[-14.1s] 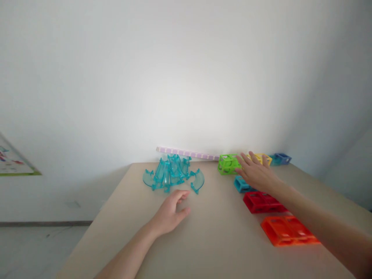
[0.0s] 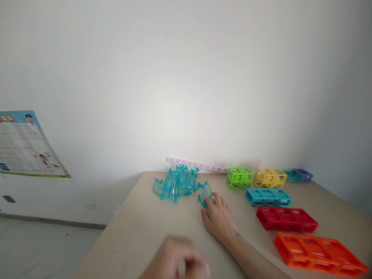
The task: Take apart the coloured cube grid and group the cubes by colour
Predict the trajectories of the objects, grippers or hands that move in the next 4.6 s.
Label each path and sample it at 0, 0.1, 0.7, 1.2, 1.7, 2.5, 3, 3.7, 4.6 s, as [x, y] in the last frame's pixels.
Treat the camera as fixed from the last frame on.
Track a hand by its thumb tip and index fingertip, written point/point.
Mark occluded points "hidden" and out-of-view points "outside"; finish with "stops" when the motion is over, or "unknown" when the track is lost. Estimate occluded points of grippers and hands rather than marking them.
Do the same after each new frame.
curved clear teal track piece: [206, 193] [206, 193] [206, 193] [206, 193] [206, 193] [206, 193] [210, 196] [208, 193] [201, 205]
curved clear teal track piece: hidden hidden [166, 183] [165, 174] [155, 175] [189, 208] [189, 208] [178, 189] [185, 204]
left hand: [194, 234]/[200, 233] [182, 204]/[185, 202] [171, 188]/[170, 188] [162, 182]/[161, 184] [159, 182]/[159, 186] [183, 199]/[186, 199] [194, 226]/[190, 214] [175, 195]/[177, 190] [187, 201]/[189, 196]
right hand: [205, 208]/[205, 200] [206, 206]/[206, 201] [206, 203]/[205, 199] [206, 203]/[205, 199] [206, 203]/[205, 196] [195, 214]/[190, 207] [209, 206]/[212, 210] [213, 189]/[208, 190] [199, 203]/[195, 203]

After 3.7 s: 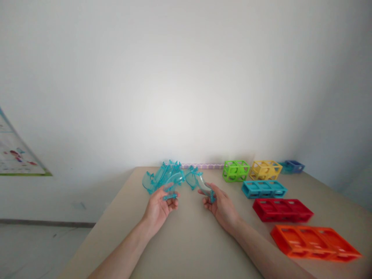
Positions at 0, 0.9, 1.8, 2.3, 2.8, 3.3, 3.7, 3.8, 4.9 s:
curved clear teal track piece: [205, 188] [197, 200] [187, 213] [189, 201] [188, 208] [186, 205] [186, 201] [186, 201] [216, 193]
curved clear teal track piece: [173, 184] [181, 201] [178, 218] [187, 202] [185, 210] [183, 208] [184, 205] [184, 204] [214, 195]
left hand: [170, 192]/[172, 186] [183, 198]/[185, 192] [183, 199]/[189, 203] [185, 201]/[183, 183] [182, 195]/[182, 188] [173, 187]/[174, 187] [169, 184]/[173, 184] [169, 184]/[173, 184] [189, 221]/[194, 200]
right hand: [210, 183]/[204, 185] [196, 199]/[191, 198] [197, 214]/[186, 218] [200, 205]/[200, 188] [188, 221]/[191, 191] [193, 213]/[194, 190] [200, 207]/[195, 193] [201, 206]/[195, 192] [222, 195]/[211, 190]

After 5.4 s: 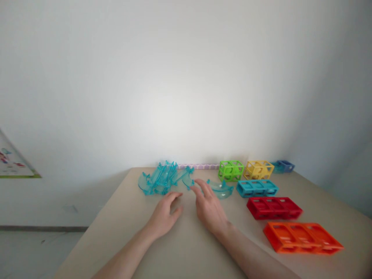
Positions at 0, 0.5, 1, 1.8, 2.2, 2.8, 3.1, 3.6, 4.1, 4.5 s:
straight clear teal track piece: [182, 176] [183, 180] [180, 182] [186, 197] [178, 224] [177, 213] [174, 217] [184, 199] [186, 193] [191, 186]
curved clear teal track piece: [188, 181] hidden hidden [183, 198] [193, 204] stops
clear teal track piece: hidden hidden hidden [166, 177] [166, 177] [170, 180] [169, 178] [170, 177] [162, 174] [152, 170]
left hand: [182, 207]/[184, 195] [175, 194]/[173, 187] [166, 189]/[167, 184] [165, 184]/[161, 178] [162, 183]/[162, 182] [161, 178]/[161, 180] [156, 177]/[157, 179] [155, 178]/[154, 180] [154, 180]/[155, 180] [146, 178]/[146, 178]
right hand: [202, 197]/[190, 186] [187, 188]/[184, 189] [187, 195]/[178, 181] [199, 212]/[189, 204] [197, 249]/[181, 239] [189, 224]/[183, 210] [189, 222]/[189, 221] [187, 203]/[190, 207] [192, 199]/[191, 200] [193, 193]/[193, 197]

